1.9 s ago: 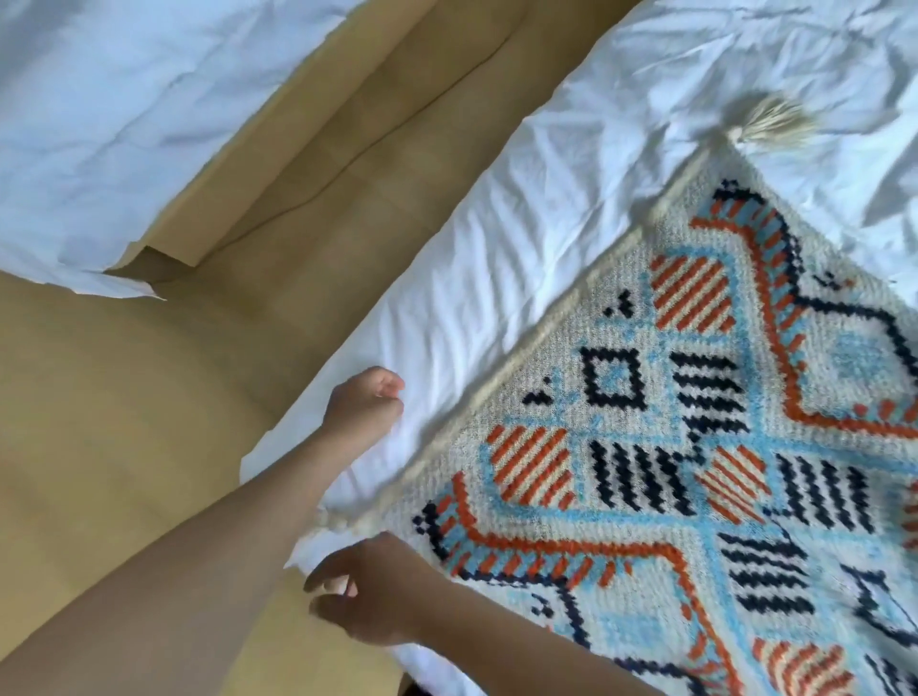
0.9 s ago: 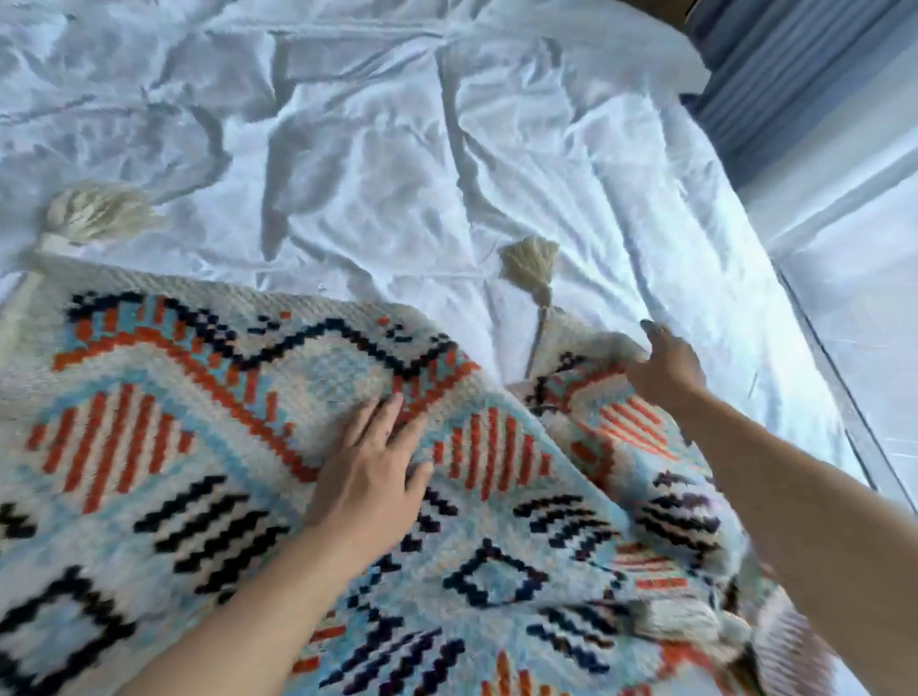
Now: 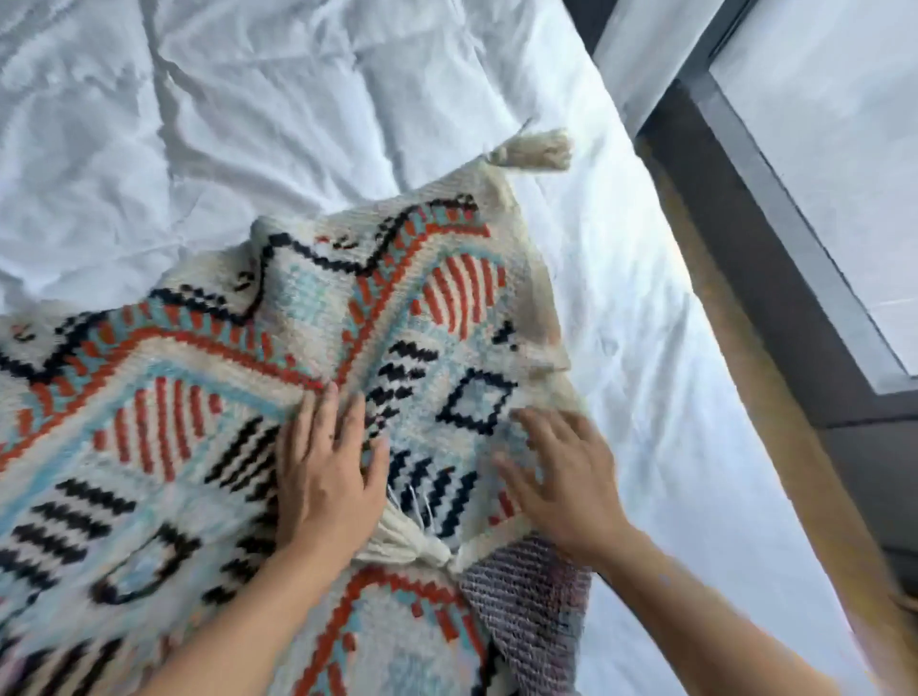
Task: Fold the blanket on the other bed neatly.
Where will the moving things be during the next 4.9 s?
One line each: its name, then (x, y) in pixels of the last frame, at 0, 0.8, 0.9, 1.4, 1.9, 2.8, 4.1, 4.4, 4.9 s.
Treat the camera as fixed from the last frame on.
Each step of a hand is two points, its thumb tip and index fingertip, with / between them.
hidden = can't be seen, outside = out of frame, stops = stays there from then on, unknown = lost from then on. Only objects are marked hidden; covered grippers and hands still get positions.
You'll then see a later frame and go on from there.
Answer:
patterned knit blanket with tassels: (273, 488) (292, 596) (267, 603) (250, 641) (171, 663) outside (29, 566) (124, 663) outside
left hand: (383, 440)/(355, 396) outside/(518, 637) outside/(508, 674) outside outside outside outside outside outside
right hand: (500, 453)/(515, 416) (734, 683)/(769, 655) (693, 674)/(720, 670) outside outside outside outside outside (133, 267)/(52, 338)

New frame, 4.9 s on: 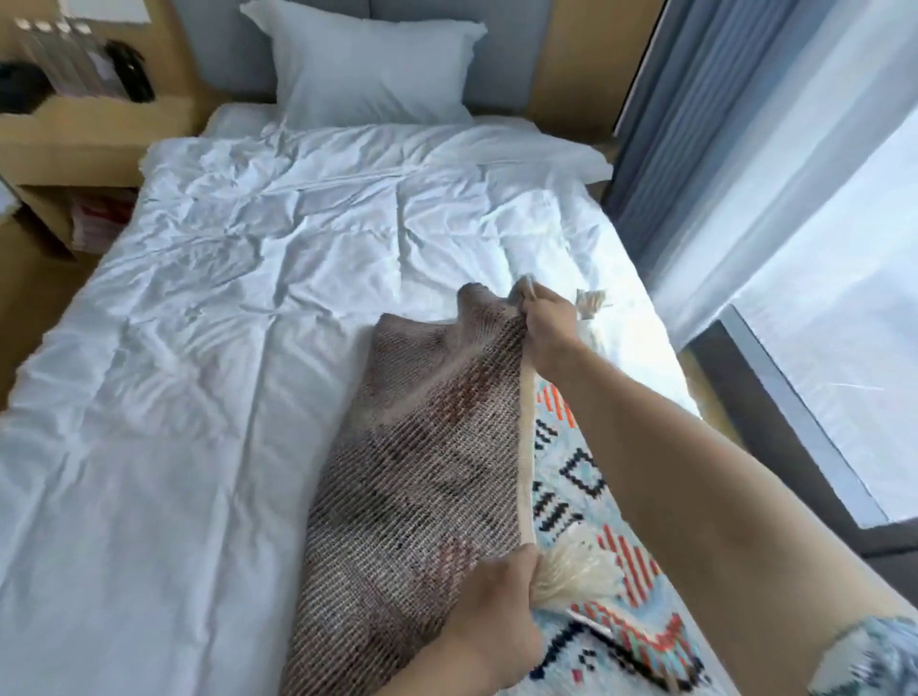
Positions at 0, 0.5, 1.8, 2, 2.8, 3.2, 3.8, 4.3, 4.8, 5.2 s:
patterned knit blanket with tassels: (459, 502) (538, 498) (546, 506) (546, 506) (515, 441) (509, 441) (517, 473) (557, 513) (581, 580) (590, 494)
left hand: (527, 611)/(519, 600) (759, 629)/(749, 596) (536, 608)/(516, 584) (526, 477)/(507, 464) (437, 344)/(426, 335) (430, 332)/(400, 326) (454, 672)/(435, 673) outside outside (424, 486)/(425, 479)
right hand: (513, 294)/(510, 301) (658, 402)/(668, 397) (698, 610)/(700, 593) (672, 458)/(667, 458) (619, 310)/(617, 311) (600, 320)/(616, 323) (711, 671)/(713, 680) outside outside (860, 493)/(863, 510)

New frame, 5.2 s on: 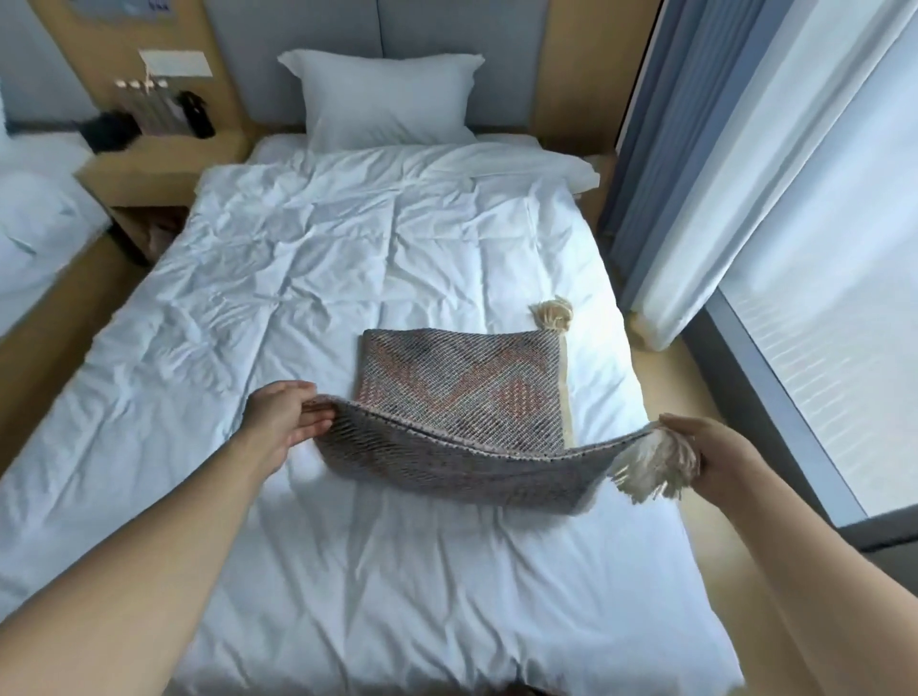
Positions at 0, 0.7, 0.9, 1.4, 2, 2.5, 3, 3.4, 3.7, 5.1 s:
patterned knit blanket with tassels: (462, 423) (458, 412) (460, 414) (464, 456) (481, 479) (525, 489) (524, 514) (530, 506) (482, 448) (466, 489)
left hand: (314, 395)/(313, 389) (386, 348)/(371, 351) (369, 405)/(358, 423) (354, 502)/(349, 507) (460, 516)/(447, 512) (580, 519)/(569, 517) (540, 432)/(522, 407) (514, 425)/(504, 415) (423, 402)/(410, 406) (415, 472)/(378, 476)
right hand: (659, 422)/(651, 432) (561, 337)/(566, 349) (543, 414)/(555, 431) (567, 508)/(573, 512) (452, 433)/(461, 461) (564, 436)/(578, 438) (554, 547)/(549, 568) (592, 501)/(585, 510) (553, 400)/(559, 404) (518, 451)/(534, 463)

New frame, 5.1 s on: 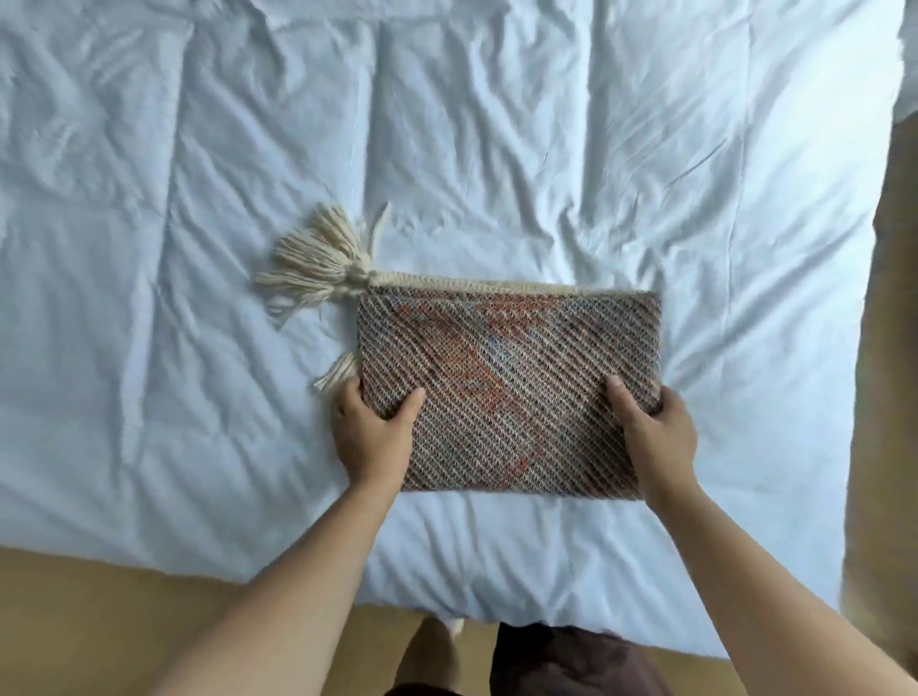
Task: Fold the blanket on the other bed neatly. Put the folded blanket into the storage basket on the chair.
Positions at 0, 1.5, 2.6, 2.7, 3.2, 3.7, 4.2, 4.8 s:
patterned knit blanket with tassels: (509, 390) hidden outside outside outside outside outside outside

